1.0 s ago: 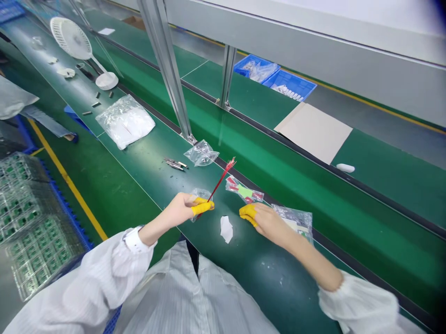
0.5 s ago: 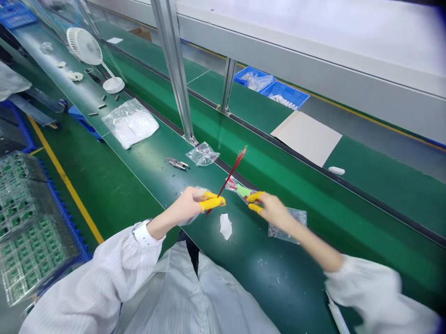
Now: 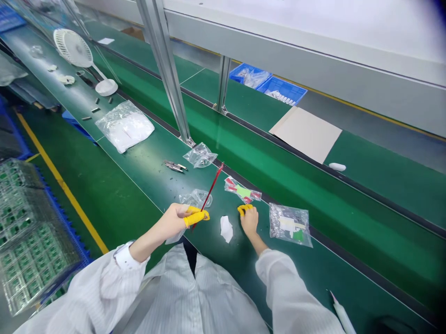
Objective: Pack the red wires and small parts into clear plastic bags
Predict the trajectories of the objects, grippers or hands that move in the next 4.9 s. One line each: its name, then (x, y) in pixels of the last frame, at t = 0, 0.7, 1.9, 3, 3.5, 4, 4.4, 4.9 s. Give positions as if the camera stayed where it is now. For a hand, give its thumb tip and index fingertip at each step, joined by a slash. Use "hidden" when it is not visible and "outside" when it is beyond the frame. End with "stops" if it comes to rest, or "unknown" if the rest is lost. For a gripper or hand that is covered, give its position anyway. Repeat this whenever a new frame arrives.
bundle of red wires: (210, 191) (229, 185) (268, 252) outside outside (356, 257) (262, 247) (249, 248)
narrow clear bag of red wires: (174, 238) hidden (216, 266) (246, 303) (249, 313) (226, 306) (227, 317) (218, 291)
left hand: (204, 217)/(206, 218) (222, 211)/(223, 210) (256, 284)/(255, 284) outside/(280, 298) outside/(259, 324) outside/(264, 275) (279, 274)/(273, 274) (234, 254)/(235, 277)
right hand: (239, 209)/(241, 208) (254, 231)/(250, 238) (330, 289)/(323, 280) unknown

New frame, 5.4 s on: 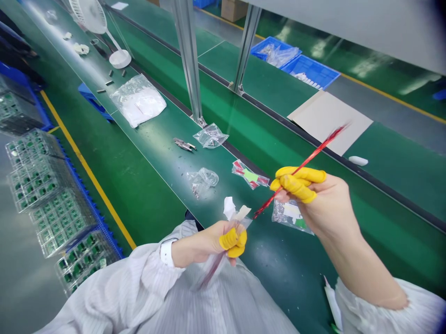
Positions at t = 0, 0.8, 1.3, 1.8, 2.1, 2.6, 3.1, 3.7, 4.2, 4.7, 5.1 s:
bundle of red wires: (300, 168) (293, 168) (293, 169) (273, 178) (268, 183) (256, 198) (256, 201) (248, 196) (248, 191) (248, 215) (237, 230)
narrow clear bag of red wires: (222, 250) (226, 250) (225, 252) (224, 252) (224, 253) (226, 252) (225, 253) (231, 256) (230, 256) (224, 253) (223, 252)
left hand: (239, 236)/(235, 247) (254, 261)/(242, 250) (253, 259)/(240, 251) (245, 262)/(243, 249) (243, 261)/(244, 252) (236, 249)/(243, 250) (237, 252)/(244, 253) (242, 281)/(246, 270) (237, 274)/(248, 268) (234, 258)/(245, 259) (235, 250)/(243, 253)
right hand: (283, 178)/(283, 184) (269, 183)/(271, 184) (270, 185)/(273, 185) (258, 187)/(259, 185) (253, 198)/(254, 194) (251, 200)/(245, 201) (250, 200)/(252, 206) (239, 188)/(239, 191) (240, 190)/(242, 185) (244, 217)/(243, 210) (243, 213)/(243, 208)

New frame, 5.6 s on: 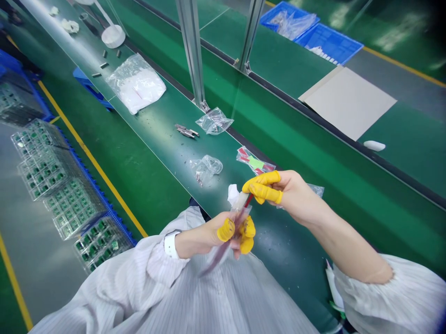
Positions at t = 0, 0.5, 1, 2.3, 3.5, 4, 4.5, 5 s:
bundle of red wires: (233, 230) (227, 235) (226, 234) (245, 201) (242, 230) (261, 181) (250, 161) (247, 166)
narrow clear bag of red wires: (226, 237) (224, 238) (224, 236) (244, 202) (242, 230) (259, 181) (250, 161) (247, 166)
left hand: (242, 226)/(248, 237) (245, 215)/(247, 231) (251, 199)/(246, 214) (245, 197)/(263, 199) (242, 240)/(245, 240) (216, 193)/(218, 181) (218, 191)/(221, 187) (214, 193)/(216, 190)
right hand: (244, 200)/(243, 192) (243, 200)/(240, 195) (249, 186)/(241, 174) (271, 204)/(267, 196) (257, 240)/(260, 232) (272, 177)/(269, 181) (257, 167)/(260, 162) (251, 167)/(255, 166)

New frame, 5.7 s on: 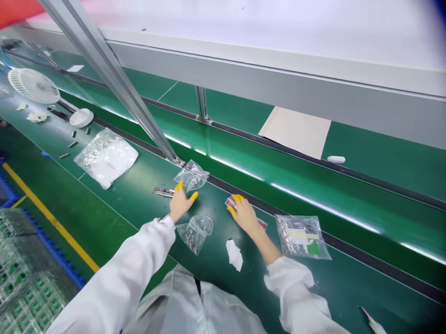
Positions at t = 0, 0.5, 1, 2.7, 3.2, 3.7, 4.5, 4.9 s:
clear zip bag: (192, 176) (182, 170) (180, 184) (122, 199) (131, 206) (126, 216) (179, 188) (188, 199)
metal snips and small tools: (164, 192) (164, 192) hidden (161, 186) (121, 213) (121, 212) (171, 190) (186, 201)
clear bag of small parts: (195, 232) (195, 232) (195, 232) (195, 232) (195, 232) (195, 232) (196, 229) (202, 238)
left hand: (195, 194)/(185, 185) (173, 169)/(175, 168) (163, 174)/(171, 171) (113, 191)/(119, 189) (127, 205)/(127, 213) (111, 225)/(117, 230) (172, 188)/(174, 189) (181, 244)/(189, 221)
right hand: (231, 207)/(232, 197) (208, 210)/(207, 205) (217, 207)/(205, 197) (160, 188)/(165, 186) (116, 218)/(131, 227) (119, 217)/(125, 213) (197, 233)/(196, 233) (189, 256)/(183, 252)

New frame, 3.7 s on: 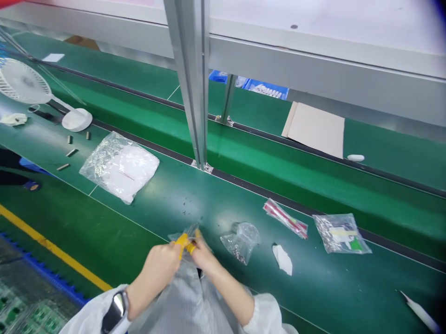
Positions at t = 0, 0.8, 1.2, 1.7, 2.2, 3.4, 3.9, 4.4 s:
clear zip bag: (187, 241) (240, 202) (258, 216) (258, 216) (258, 216) (258, 216) (240, 199) (224, 197)
metal snips and small tools: (190, 239) (231, 206) (254, 214) stops
clear bag of small parts: (240, 242) (243, 240) (267, 253) (273, 267) (273, 265) (232, 220) (243, 241) (249, 252)
left hand: (170, 253)/(175, 258) (227, 202)/(226, 202) (259, 266)/(258, 238) (250, 264)/(250, 263) (237, 250)/(233, 248) (218, 221)/(211, 206) (233, 248)/(243, 244) (268, 238)/(264, 237)
right hand: (181, 243)/(182, 236) (255, 247)/(251, 245) (277, 280)/(266, 276) (322, 273)/(309, 267) (314, 271)/(307, 261) (249, 205)/(250, 204) (246, 208)/(242, 208) (266, 200)/(268, 189)

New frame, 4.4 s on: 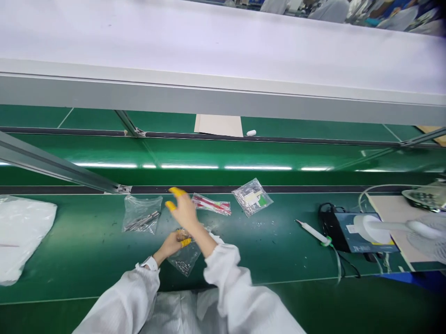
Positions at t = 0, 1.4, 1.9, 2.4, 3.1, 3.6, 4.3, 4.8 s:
clear bag of small parts: (185, 255) (244, 219) (260, 223) (260, 244) (273, 231) (274, 231) (254, 211) (254, 211)
small white cloth: (216, 243) (216, 243) (216, 243) (216, 243) (216, 243) (216, 243) (219, 245) (221, 227)
left hand: (191, 234)/(190, 234) (251, 237)/(248, 225) (251, 246)/(242, 231) (266, 250)/(266, 256) (262, 239)/(259, 237) (267, 253)/(264, 247) (216, 242)/(215, 235) (201, 242)/(203, 234)
right hand: (170, 203)/(172, 191) (255, 231)/(248, 229) (268, 242)/(268, 233) (277, 247)/(274, 240) (291, 239)/(291, 238) (293, 241)/(293, 241) (227, 247)/(228, 234) (221, 232)/(221, 226)

